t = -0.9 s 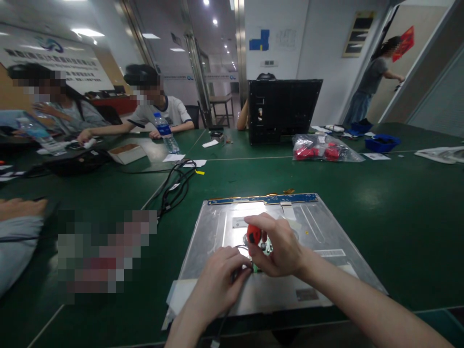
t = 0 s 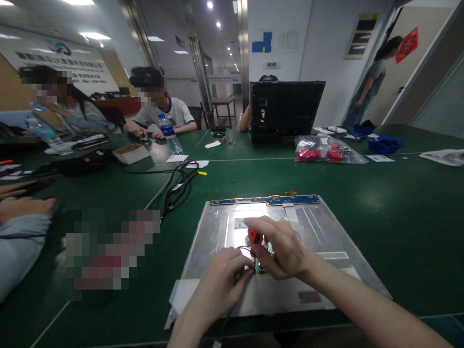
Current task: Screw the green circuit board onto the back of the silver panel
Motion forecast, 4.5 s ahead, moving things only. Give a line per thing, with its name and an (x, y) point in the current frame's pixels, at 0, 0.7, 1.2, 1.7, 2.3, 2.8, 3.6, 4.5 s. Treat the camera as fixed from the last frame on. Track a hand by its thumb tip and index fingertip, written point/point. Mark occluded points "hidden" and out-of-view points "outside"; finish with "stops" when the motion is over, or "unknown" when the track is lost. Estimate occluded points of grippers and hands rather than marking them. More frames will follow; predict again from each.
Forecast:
right hand: (257, 248)/(243, 226) (251, 249)/(244, 228) (258, 249)/(249, 226) (256, 252)/(245, 227) (252, 249)/(245, 229) (260, 249)/(243, 223) (258, 253)/(242, 228) (248, 258)/(240, 227)

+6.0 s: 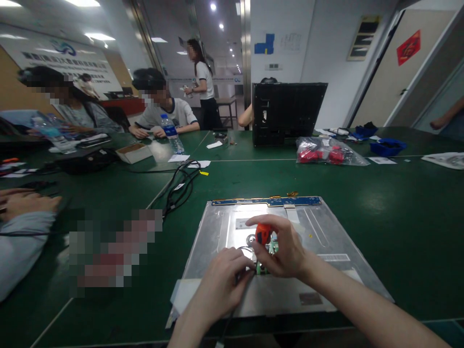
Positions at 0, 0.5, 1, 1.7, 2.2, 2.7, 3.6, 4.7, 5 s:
orange-handled screwdriver: (262, 238) (252, 237) (259, 243) (261, 238) (263, 236) (259, 235) stops
right hand: (256, 246)/(256, 223) (259, 245)/(249, 222) (251, 254)/(251, 231) (261, 245)/(255, 224) (255, 240)/(260, 223) (256, 242)/(254, 221) (253, 244)/(252, 227) stops

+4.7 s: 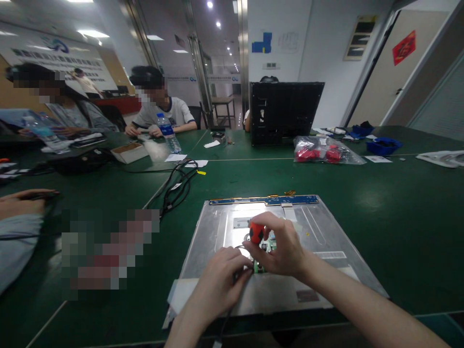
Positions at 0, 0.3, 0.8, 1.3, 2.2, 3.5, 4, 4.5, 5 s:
right hand: (248, 244)/(250, 225) (251, 242)/(249, 223) (259, 244)/(249, 221) (249, 243)/(243, 226) (249, 242)/(248, 225) (254, 242)/(246, 222) (259, 243)/(248, 220) (249, 241)/(245, 222) (257, 240)/(247, 219)

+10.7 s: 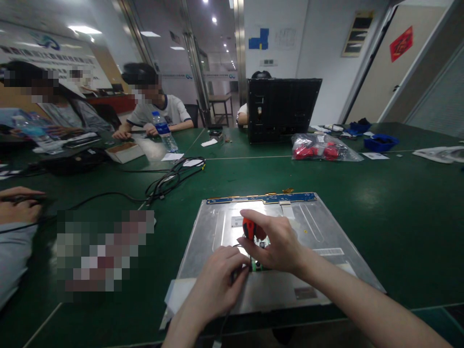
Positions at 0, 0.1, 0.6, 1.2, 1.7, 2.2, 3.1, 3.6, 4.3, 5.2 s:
right hand: (244, 239)/(240, 215) (245, 238)/(240, 214) (255, 241)/(246, 215) (242, 240)/(239, 209) (250, 243)/(242, 220) (248, 244)/(235, 219) (251, 240)/(247, 214) (243, 239)/(242, 216) (250, 242)/(244, 215) (246, 244)/(243, 214)

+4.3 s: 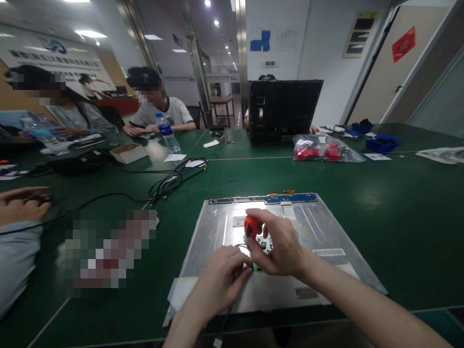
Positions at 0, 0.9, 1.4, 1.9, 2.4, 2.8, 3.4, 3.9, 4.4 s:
right hand: (252, 241)/(246, 215) (248, 244)/(245, 214) (250, 241)/(243, 213) (242, 245)/(241, 219) (248, 243)/(241, 216) (250, 243)/(240, 217) (246, 247)/(249, 222) (249, 242)/(243, 215) (243, 245)/(241, 222)

